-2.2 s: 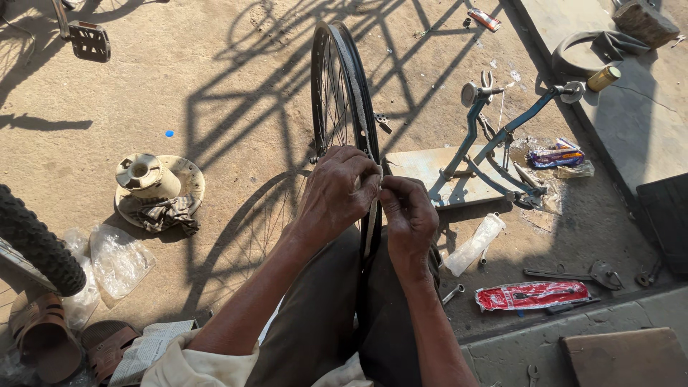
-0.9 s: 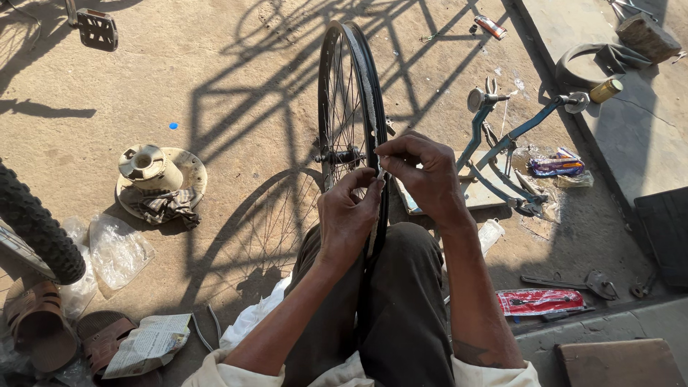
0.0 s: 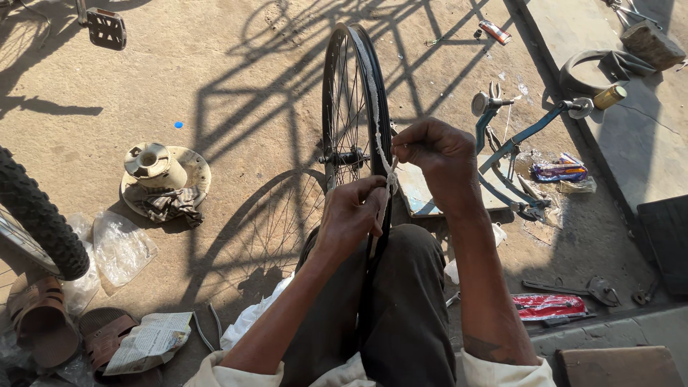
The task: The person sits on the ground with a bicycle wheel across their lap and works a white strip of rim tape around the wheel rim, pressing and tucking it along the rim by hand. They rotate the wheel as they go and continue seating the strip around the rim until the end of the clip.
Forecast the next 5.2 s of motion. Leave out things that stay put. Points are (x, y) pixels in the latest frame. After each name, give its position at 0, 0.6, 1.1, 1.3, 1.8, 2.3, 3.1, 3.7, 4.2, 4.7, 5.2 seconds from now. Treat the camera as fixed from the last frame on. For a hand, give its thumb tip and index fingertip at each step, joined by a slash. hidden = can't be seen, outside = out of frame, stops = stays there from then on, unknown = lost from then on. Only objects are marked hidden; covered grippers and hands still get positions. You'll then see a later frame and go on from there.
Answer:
white cloth rim tape: (389, 174) (388, 177) (388, 174) (390, 177) (389, 178) (390, 163) (390, 152) (388, 163) (393, 169) stops
left hand: (382, 190)/(387, 186) (379, 171)/(387, 182) (387, 181)/(391, 181) (388, 183)/(394, 181) (386, 192)/(391, 180) (381, 165)/(392, 165) (388, 144)/(391, 160) (388, 148)/(390, 168) (392, 186)/(396, 173) (380, 184)/(385, 182) (383, 188)/(390, 193)
right hand: (400, 150)/(398, 142) (406, 179)/(405, 153) (397, 189)/(395, 177) (397, 194)/(394, 180) (401, 175)/(406, 171) (400, 145)/(405, 140) (403, 159)/(408, 153) (402, 173)/(407, 171) (409, 163)/(412, 161) (409, 161)/(411, 159) (412, 182)/(415, 177)

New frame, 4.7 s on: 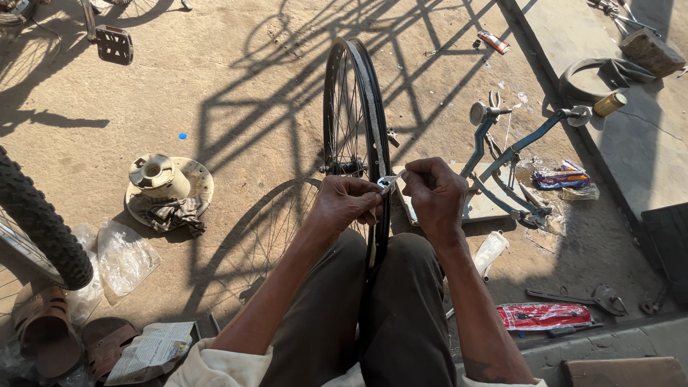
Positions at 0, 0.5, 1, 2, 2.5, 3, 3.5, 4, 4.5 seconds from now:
right hand: (408, 172)/(410, 169) (411, 192)/(414, 187) (398, 223)/(393, 211) (389, 187)/(388, 180) (388, 181)/(388, 169) (396, 199)/(398, 193) (395, 194)/(393, 181) (398, 187)/(400, 180) (393, 185)/(397, 178)

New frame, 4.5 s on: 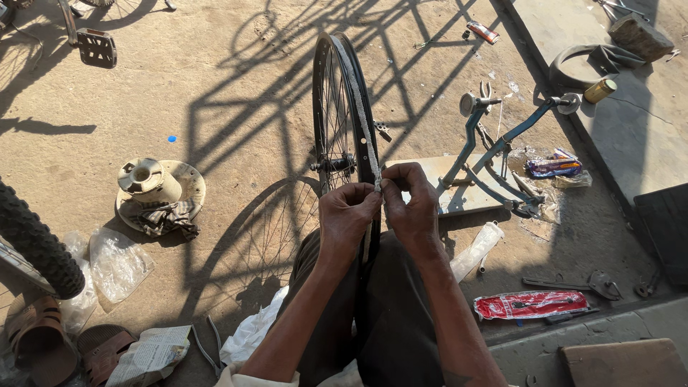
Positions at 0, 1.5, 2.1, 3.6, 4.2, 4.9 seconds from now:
white cloth rim tape: (377, 181) (380, 185) (376, 186) (382, 197) (380, 187) (380, 168)
left hand: (379, 193)/(379, 192) (371, 195)/(351, 161) (373, 196)/(355, 168) (372, 193)/(377, 193) (367, 185)/(375, 184) (372, 168)/(377, 165)
right hand: (385, 183)/(389, 176) (388, 191)/(390, 190) (381, 193)/(386, 192) (395, 200)/(394, 182) (392, 205)/(394, 200) (390, 190)/(394, 175)

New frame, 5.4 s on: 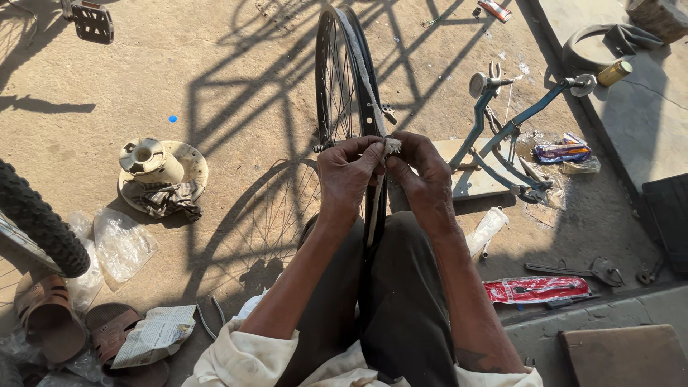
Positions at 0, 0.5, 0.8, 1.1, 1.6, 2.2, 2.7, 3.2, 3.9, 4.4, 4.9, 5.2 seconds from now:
white cloth rim tape: (388, 145) (382, 141) (382, 140) (383, 140) (379, 121) (382, 156) (382, 152) (380, 147) (384, 138) (384, 131) (383, 137) (379, 132)
left hand: (380, 143)/(384, 140) (377, 136)/(378, 136) (378, 134)/(378, 135) (381, 131)/(379, 131) (378, 128)/(375, 129) (377, 147)/(377, 141) (374, 137)/(377, 137) (375, 136)/(373, 136) (379, 133)/(377, 130) (378, 134)/(377, 134) (379, 137)/(377, 132) (372, 133)/(371, 129)
right hand: (390, 162)/(394, 148) (391, 171)/(392, 163) (405, 195)/(401, 187) (401, 204)/(398, 189) (439, 121)/(407, 108) (393, 247)/(376, 223) (396, 214)/(392, 199) (406, 213)/(397, 199) (415, 184)/(415, 181) (405, 132)/(407, 120) (393, 152)/(394, 148) (389, 166)/(390, 161)

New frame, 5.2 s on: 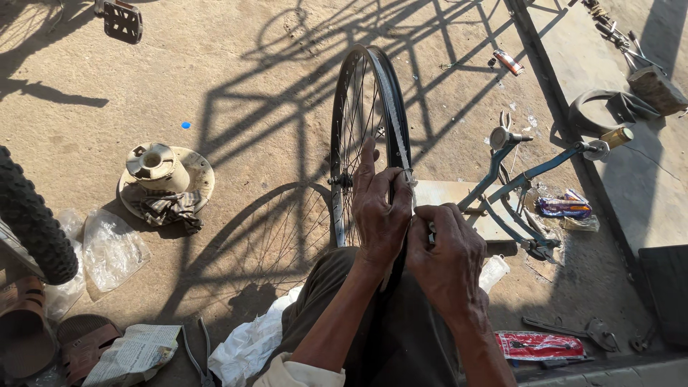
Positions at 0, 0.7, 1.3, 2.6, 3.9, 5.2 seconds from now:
black spoked bicycle wheel: (371, 161) (375, 167) (377, 164) (380, 165) (384, 164) (387, 207)
white cloth rim tape: (411, 181) (409, 167) (404, 160) (399, 174) (411, 181) (404, 240)
left hand: (403, 180)/(400, 175) (404, 181)/(397, 165) (406, 203)/(408, 177) (399, 168)/(389, 153) (402, 173)/(403, 159) (396, 280)/(396, 257)
right hand: (419, 220)/(421, 215) (433, 146)/(432, 145) (421, 114)/(419, 116) (399, 114)/(399, 114) (436, 221)/(435, 215) (422, 166)/(419, 165)

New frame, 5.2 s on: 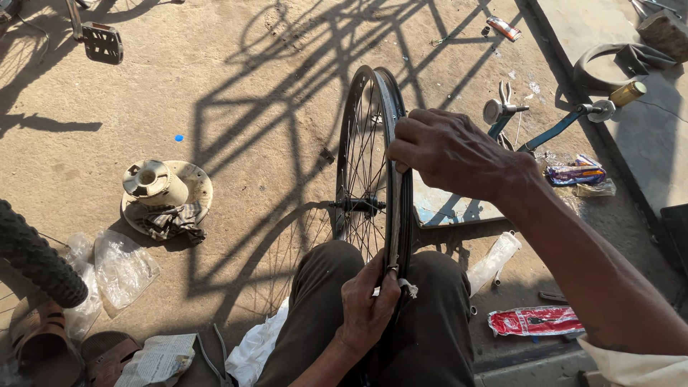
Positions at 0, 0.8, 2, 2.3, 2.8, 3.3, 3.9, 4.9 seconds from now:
black spoked bicycle wheel: (373, 199) (383, 249) (373, 239) (375, 238) (373, 252) (370, 268) (350, 249) hidden
white cloth rim tape: (393, 231) (399, 291) (386, 290) (388, 285) (377, 283) (365, 281) (335, 268) hidden
left hand: (391, 273)/(390, 249) (362, 364)/(381, 334) (374, 339)/(376, 324) (379, 338)/(373, 344) (389, 277)/(372, 245) (373, 227)/(371, 230) (334, 220)/(338, 216) unknown
right hand: (402, 153)/(399, 152) (418, 205)/(418, 204) (469, 202)/(451, 180) unknown

